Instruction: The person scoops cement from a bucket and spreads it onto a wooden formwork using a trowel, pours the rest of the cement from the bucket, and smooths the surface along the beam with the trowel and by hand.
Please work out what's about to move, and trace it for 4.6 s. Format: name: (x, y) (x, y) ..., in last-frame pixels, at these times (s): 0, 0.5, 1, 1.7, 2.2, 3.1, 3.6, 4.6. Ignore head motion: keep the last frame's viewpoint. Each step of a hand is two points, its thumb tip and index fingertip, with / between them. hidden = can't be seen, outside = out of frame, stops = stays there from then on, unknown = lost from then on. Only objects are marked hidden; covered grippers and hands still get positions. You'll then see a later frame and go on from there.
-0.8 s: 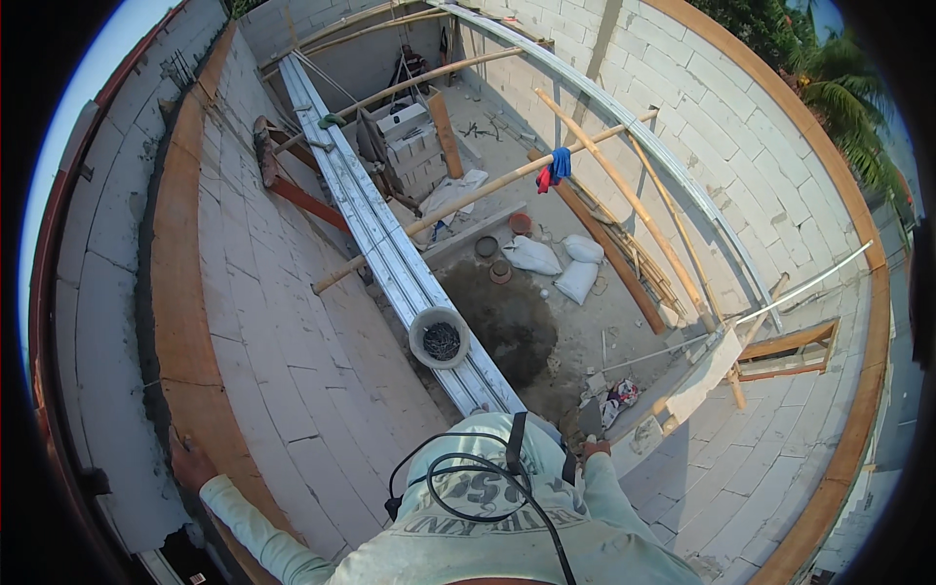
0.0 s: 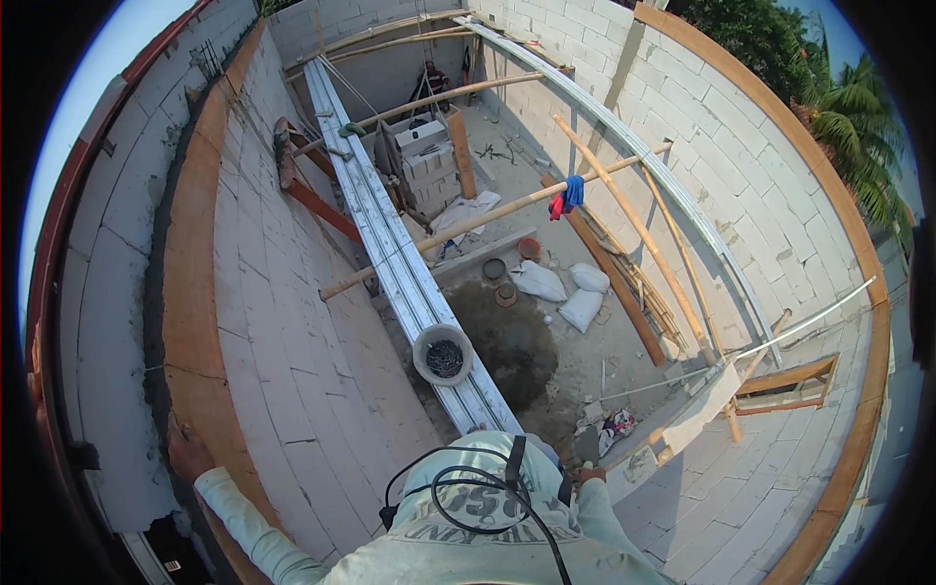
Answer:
steel mason's trowel: (585, 446) (584, 448) (587, 444) (584, 442) (583, 438) (581, 428) (618, 327) (566, 443)
right hand: (571, 466)/(577, 466) (569, 483)/(577, 469) (574, 469)/(580, 467) (571, 465)/(579, 462) (573, 457)/(578, 458) (568, 454)/(577, 453) (616, 349)/(621, 350) (561, 474)/(572, 470)

